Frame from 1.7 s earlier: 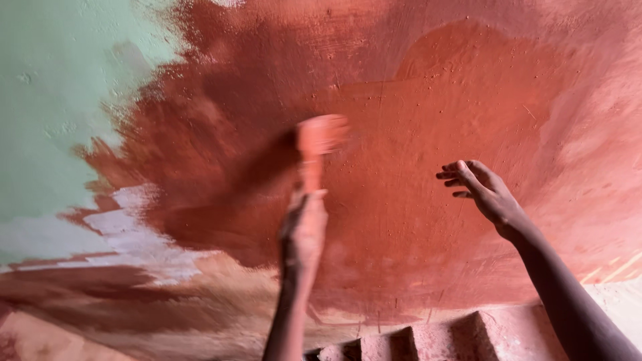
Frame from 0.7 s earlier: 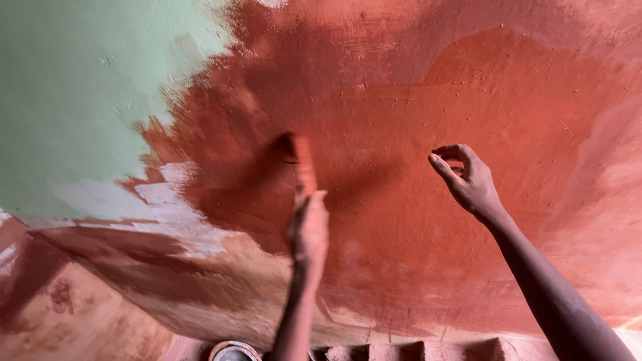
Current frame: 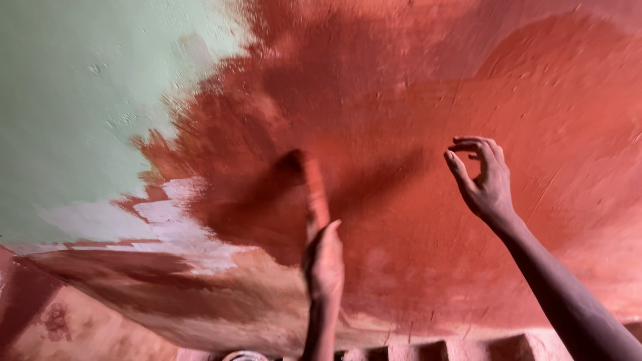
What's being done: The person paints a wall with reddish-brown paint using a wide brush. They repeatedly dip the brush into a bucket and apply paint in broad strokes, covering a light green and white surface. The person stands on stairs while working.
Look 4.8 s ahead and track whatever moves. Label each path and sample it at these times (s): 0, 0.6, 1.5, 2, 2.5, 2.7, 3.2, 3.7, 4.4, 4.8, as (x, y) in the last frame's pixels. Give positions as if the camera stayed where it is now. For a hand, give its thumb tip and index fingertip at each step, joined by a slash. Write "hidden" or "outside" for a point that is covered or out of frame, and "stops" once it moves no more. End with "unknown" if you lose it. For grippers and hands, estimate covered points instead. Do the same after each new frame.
wide paint brush: (315, 189) (322, 198) (381, 190) (335, 192) (384, 188) (384, 190) (423, 175) (528, 171) outside (522, 209)
left hand: (330, 230)/(328, 215) (308, 236)/(310, 228) (368, 239)/(374, 229) (345, 238)/(347, 226) (395, 236)/(390, 213) (386, 232)/(376, 204) (407, 229)/(402, 200) (414, 203)/(417, 178) (431, 184)/(427, 95) (430, 182)/(427, 93)
right hand: (447, 155)/(453, 148) (374, 200)/(386, 179) (406, 212)/(420, 187) (429, 221)/(444, 197) (365, 266)/(391, 201) (368, 224)/(386, 184) (441, 204)/(421, 169) (553, 185)/(593, 161) outside (541, 235)/(522, 220)

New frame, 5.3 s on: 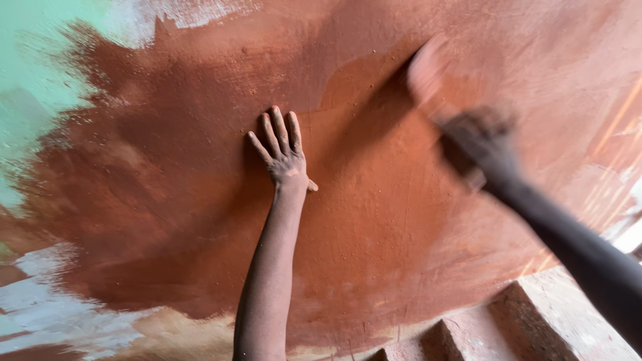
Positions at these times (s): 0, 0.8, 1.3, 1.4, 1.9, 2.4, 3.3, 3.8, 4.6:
wide paint brush: (434, 108) (398, 195) (465, 73) (441, 90) (402, 136) (369, 211) (370, 225) (400, 109) (334, 175)
left hand: (316, 189)/(289, 112) (312, 188)/(287, 111) (312, 190)/(287, 112) (313, 189)/(287, 112) (312, 187)/(287, 110) (310, 186)/(286, 108) (311, 188)/(286, 109) (316, 193)/(288, 109) (255, 152)/(252, 148)
right hand: (466, 164)/(447, 124) (417, 217)/(399, 207) (471, 111)/(466, 83) (454, 130)/(445, 111) (419, 154)/(397, 138) (391, 229)/(364, 222) (393, 243)/(363, 226) (417, 147)/(402, 116) (360, 198)/(327, 191)

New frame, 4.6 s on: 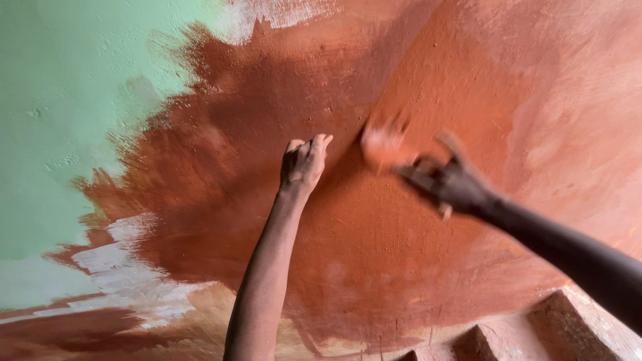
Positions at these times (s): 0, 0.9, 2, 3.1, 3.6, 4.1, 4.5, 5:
wide paint brush: (396, 163) (377, 129) (285, 127) (364, 146) (336, 154) (277, 177) (304, 187) (293, 189)
left hand: (327, 142)/(324, 139) (390, 199)/(356, 147) (295, 155)/(298, 152) (383, 182)/(385, 164) (341, 187)/(341, 172) (254, 210)/(265, 203) (233, 234)/(252, 228) (295, 216)/(295, 207)
right hand: (417, 186)/(390, 175) (374, 161)/(393, 117) (394, 149)/(402, 108) (375, 76)/outside (378, 98)/(385, 31) (330, 114)/(366, 43) (331, 113)/(365, 45) (331, 114)/(370, 45)

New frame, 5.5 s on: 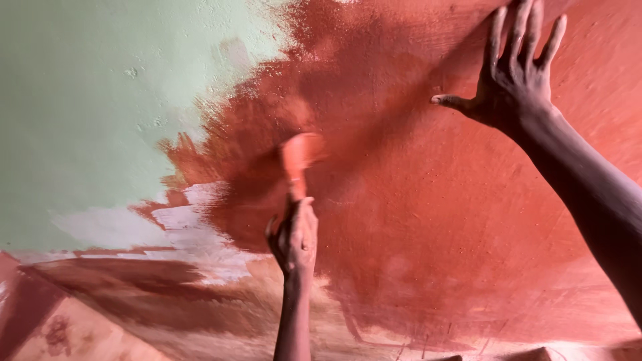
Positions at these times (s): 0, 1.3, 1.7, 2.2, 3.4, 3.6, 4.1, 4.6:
wide paint brush: (297, 182) (441, 149) (478, 153) (638, 153) (563, 141) (571, 144) outside outside
left hand: (308, 209)/(309, 203) (454, 191)/(456, 176) (494, 198)/(495, 176) (561, 166)/(565, 145) (549, 185)/(540, 142) (548, 189)/(530, 143) (572, 208)/(580, 156) (508, 154)/(484, 97)
right hand: (440, 106)/(500, 13) (457, 274)/(493, 176) (496, 273)/(529, 189) (551, 229)/(634, 161) (546, 162)/(578, 129) (555, 167)/(560, 136) (636, 172)/outside outside

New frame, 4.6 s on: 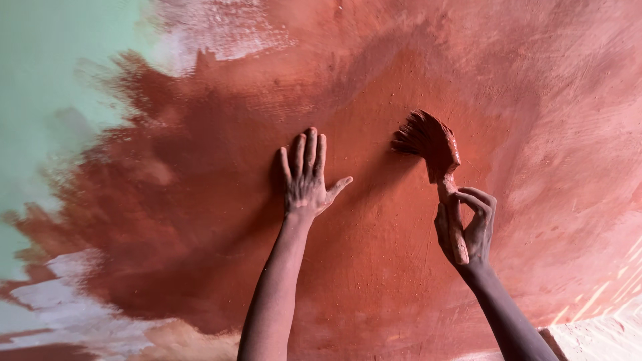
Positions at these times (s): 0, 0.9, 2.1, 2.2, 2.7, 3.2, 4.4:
wide paint brush: (444, 178) (470, 103) (405, 149) (434, 102) (356, 195) (407, 108) (359, 139)
left hand: (351, 179)/(318, 135) (344, 177)/(312, 137) (294, 241)/(291, 218) (303, 236)/(300, 212) (310, 235)/(307, 211) (306, 233)/(301, 208) (262, 181)/(235, 139)
right hand: (444, 204)/(461, 192) (476, 142)/(477, 126) (413, 186)/(410, 165) (435, 147)/(440, 124) (376, 225)/(363, 203) (410, 165)/(408, 140) (386, 173)/(370, 152)

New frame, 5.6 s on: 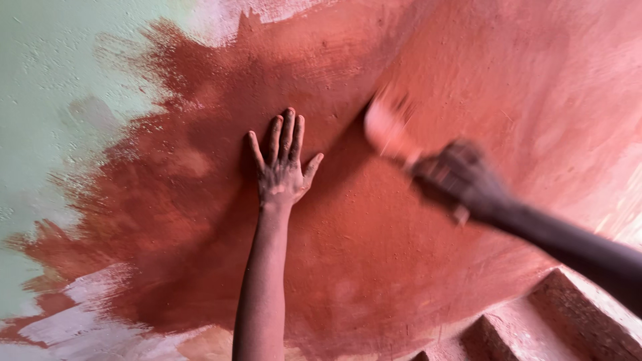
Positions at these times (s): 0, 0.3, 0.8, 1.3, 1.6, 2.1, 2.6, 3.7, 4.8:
wide paint brush: (404, 156) (428, 144) (394, 215) (526, 133) (470, 199) (485, 201) (511, 189) (624, 153) (549, 165)
left hand: (321, 156)/(298, 118) (322, 156)/(298, 118) (335, 156)/(305, 122) (388, 164)/(376, 125) (423, 146)/(415, 110) (433, 156)/(433, 122) (440, 165)/(441, 131) stops
right hand: (429, 185)/(415, 173) (447, 174)/(437, 160) (419, 235)/(405, 219) (524, 168)/(529, 149) (495, 214)/(485, 197) (517, 219)/(519, 208) (525, 224)/(526, 210) (604, 173)/(610, 163) (578, 183)/(574, 175)

